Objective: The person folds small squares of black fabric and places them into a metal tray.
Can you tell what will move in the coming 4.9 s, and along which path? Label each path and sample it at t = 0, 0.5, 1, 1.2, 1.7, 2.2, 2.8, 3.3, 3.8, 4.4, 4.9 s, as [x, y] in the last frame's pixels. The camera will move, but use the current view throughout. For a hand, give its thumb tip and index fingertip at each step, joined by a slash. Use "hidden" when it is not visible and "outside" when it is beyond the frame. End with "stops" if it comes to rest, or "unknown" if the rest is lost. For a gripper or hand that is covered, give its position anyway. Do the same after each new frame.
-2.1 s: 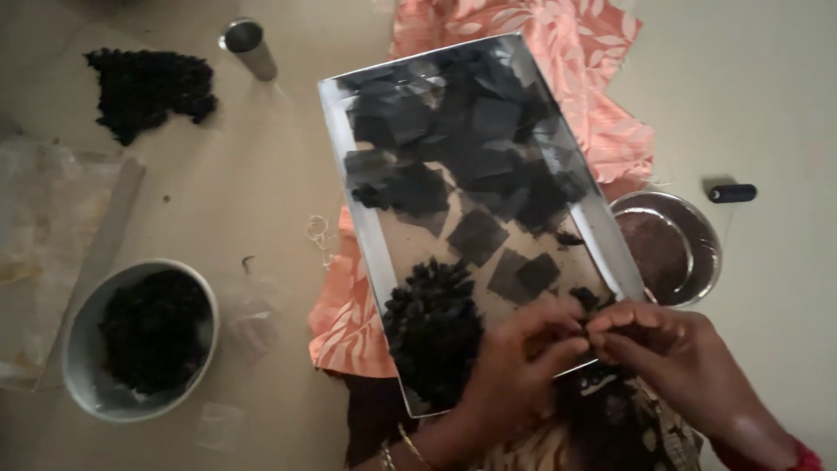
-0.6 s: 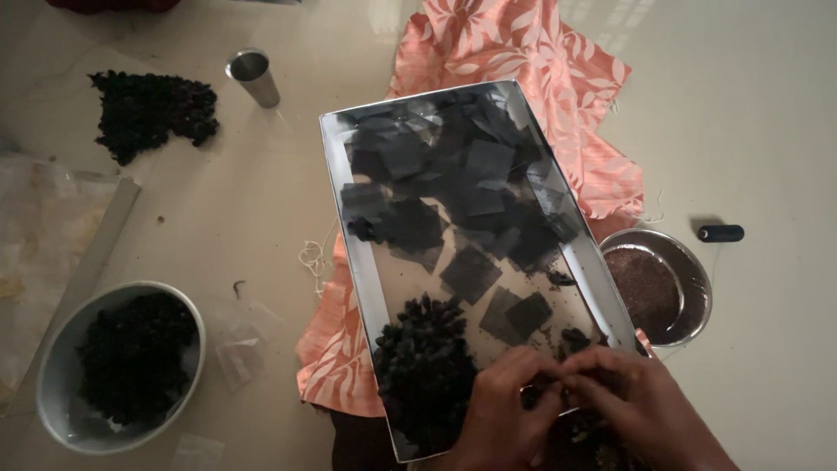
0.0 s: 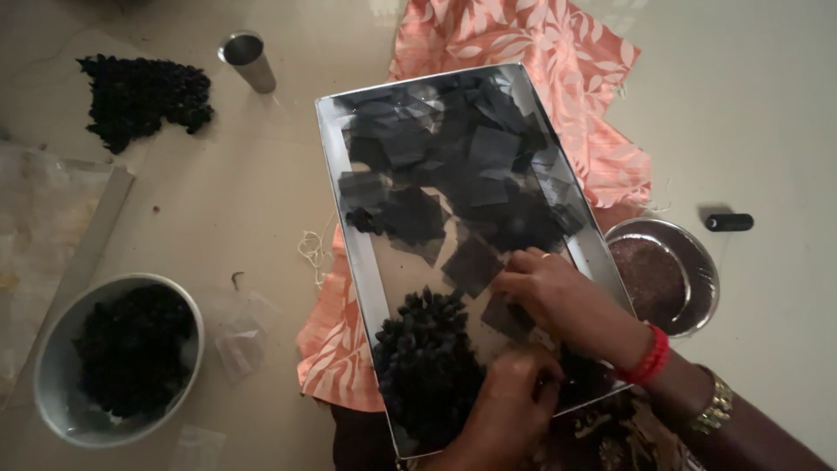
sheer black fabric square: [518, 306] [559, 302] [559, 336] [559, 337] [556, 339] [549, 338] [541, 348] [546, 350] [543, 350] [550, 348] [557, 347]
left hand: [554, 385]/[553, 375] [552, 360]/[543, 351] [530, 336]/[528, 339] [532, 341]/[533, 340] [531, 340]/[545, 326] [529, 342]/[541, 326] [538, 347]/[551, 339] stops
right hand: [513, 302]/[497, 293] [558, 293]/[555, 284] [639, 306]/[629, 287] [648, 304]/[640, 301] [629, 305]/[621, 298] [684, 289]/[671, 279] [570, 349]/[553, 346] [569, 354]/[557, 338] [576, 360]/[561, 344] [683, 282]/[678, 273] [577, 353]/[563, 332]

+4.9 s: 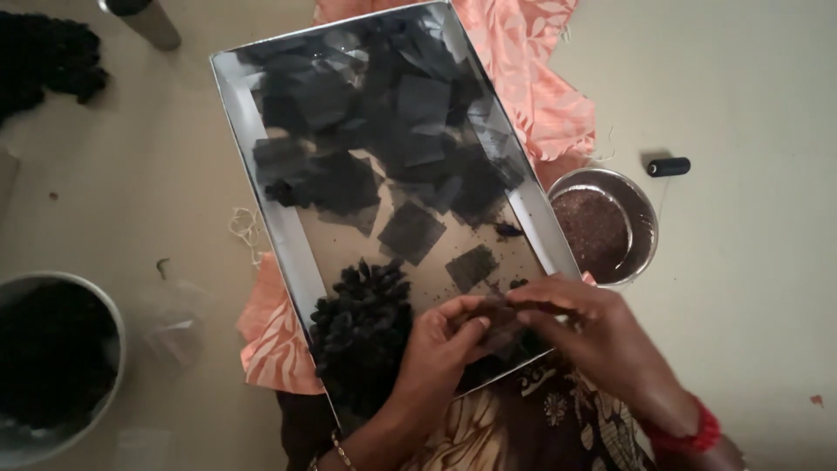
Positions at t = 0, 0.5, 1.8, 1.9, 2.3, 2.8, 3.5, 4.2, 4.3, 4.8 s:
left hand: [486, 318]/[501, 310] [481, 317]/[489, 303] [487, 317]/[501, 315] [486, 319]/[502, 315] [485, 320]/[500, 315] [507, 340]/[511, 328] [513, 345]/[506, 313] [501, 322]/[508, 311] [501, 324]/[509, 309] [505, 329]/[508, 324]
right hand: [525, 321]/[511, 300] [515, 319]/[506, 289] [522, 330]/[519, 322] [524, 329]/[520, 319] [527, 325]/[519, 314] [528, 333]/[522, 319] [536, 326]/[530, 313] [528, 323]/[522, 312] [526, 323]/[519, 312] [527, 327]/[515, 317]

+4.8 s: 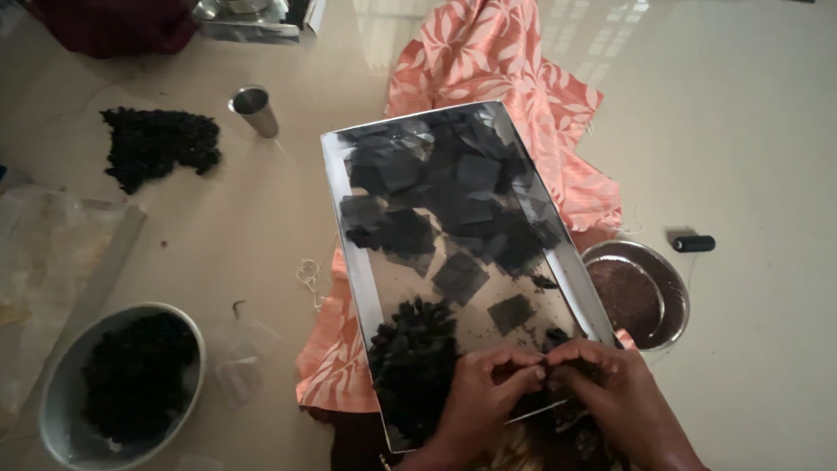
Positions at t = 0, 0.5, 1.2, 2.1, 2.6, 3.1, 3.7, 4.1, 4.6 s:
sheer black fabric square: [545, 369] [546, 371] [551, 369] [551, 381] [553, 385] [555, 385] [559, 382] [558, 384] [554, 375]
left hand: [538, 372]/[542, 369] [539, 378]/[537, 373] [546, 379]/[549, 365] [546, 378]/[549, 375] [547, 390]/[547, 386] [548, 388]/[550, 384] [544, 365]/[557, 380] [554, 392]/[555, 388] [543, 359]/[553, 371]
right hand: [559, 374]/[547, 366] [556, 374]/[545, 370] [560, 377]/[553, 370] [562, 383]/[556, 373] [562, 388]/[554, 382] [568, 396]/[565, 389] [572, 384]/[569, 374] [573, 389]/[561, 387] [574, 382]/[567, 373]

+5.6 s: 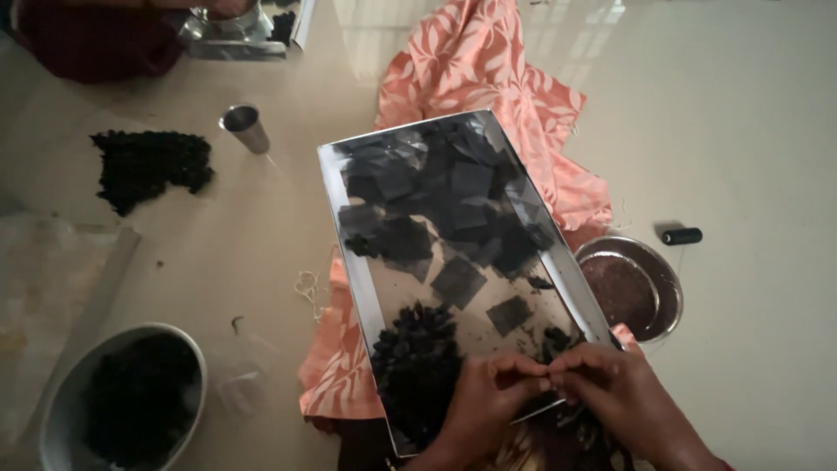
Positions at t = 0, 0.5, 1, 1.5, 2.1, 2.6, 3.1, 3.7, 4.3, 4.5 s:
sheer black fabric square: hidden hidden hidden hidden hidden [514, 309] [523, 356] [539, 345] [557, 316] [554, 314]
sheer black fabric square: [458, 283] [458, 283] [453, 293] [470, 299] stops
left hand: [543, 385]/[544, 377] [534, 377]/[537, 377] [533, 380]/[537, 381] [537, 381]/[539, 383] [537, 383]/[539, 385] [510, 352]/[512, 348] [529, 363]/[526, 347] [509, 355]/[509, 350] [531, 368]/[524, 344] [522, 357]/[524, 343]
right hand: [562, 380]/[558, 374] [552, 332]/[547, 319] [488, 323]/[476, 301] [495, 310]/[491, 278] [490, 312]/[492, 303] [526, 306]/[520, 292] [545, 353]/[537, 349] [568, 327]/[560, 316] [580, 312]/[574, 303] [574, 309]/[569, 300]

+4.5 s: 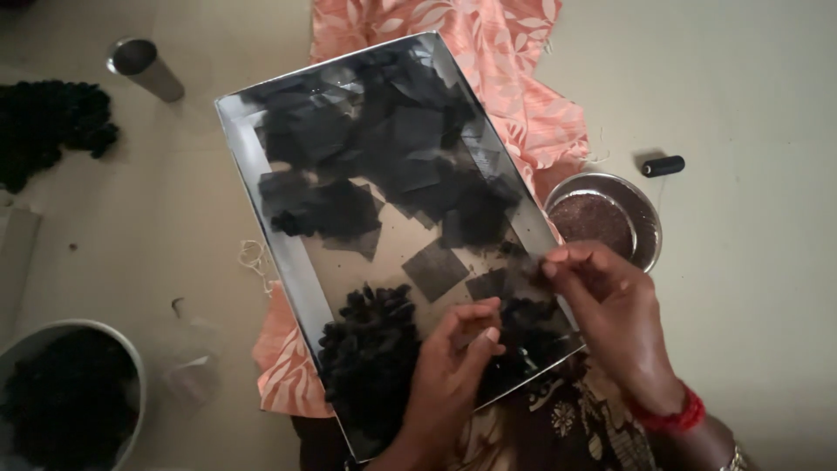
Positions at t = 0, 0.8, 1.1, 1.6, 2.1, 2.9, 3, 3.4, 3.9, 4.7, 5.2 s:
sheer black fabric square: [435, 271] [433, 275] [432, 267] [498, 335] [498, 354] [495, 346] [494, 346] [502, 345] [492, 342] [493, 345] [492, 334]
left hand: [492, 332]/[494, 313] [503, 350]/[513, 347] [498, 344]/[510, 343] [494, 342]/[498, 331] [484, 346]/[489, 337] [483, 341]/[494, 314] [479, 338]/[471, 296] [483, 339]/[497, 322] [483, 340]/[499, 324] [476, 340]/[495, 322] [478, 335]/[493, 324]
right hand: [554, 271]/[548, 260] [443, 284]/[420, 256] [436, 266]/[430, 258] [502, 346]/[487, 303] [583, 262]/[568, 246] [579, 263]/[571, 260] [589, 261]/[582, 256] [554, 311]/[534, 305] [513, 347]/[494, 333] [534, 352]/[512, 326] [518, 346]/[500, 329]

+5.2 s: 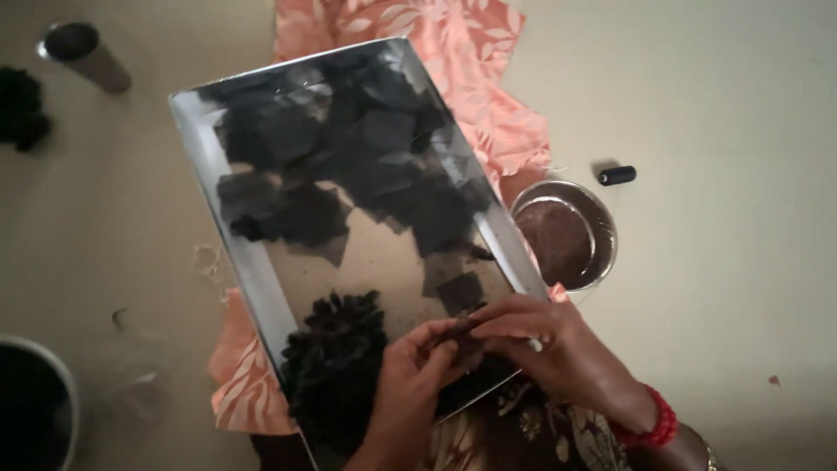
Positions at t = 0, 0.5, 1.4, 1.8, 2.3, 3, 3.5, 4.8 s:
sheer black fabric square: [466, 336] [467, 337] [469, 335] [476, 333] [465, 333] [469, 331] [476, 324] [484, 337]
left hand: [451, 338]/[466, 326] [454, 334]/[468, 324] [474, 349]/[471, 325] [468, 338]/[469, 328] [472, 340]/[468, 321] [463, 333]/[465, 317] [455, 330]/[457, 318] [469, 347]/[470, 323]
right hand: [491, 347]/[474, 331] [493, 343]/[478, 331] [494, 333]/[488, 329] [491, 341]/[481, 310] [491, 334]/[484, 327] [494, 329]/[484, 322] [572, 244]/[569, 230] [507, 346]/[501, 334]

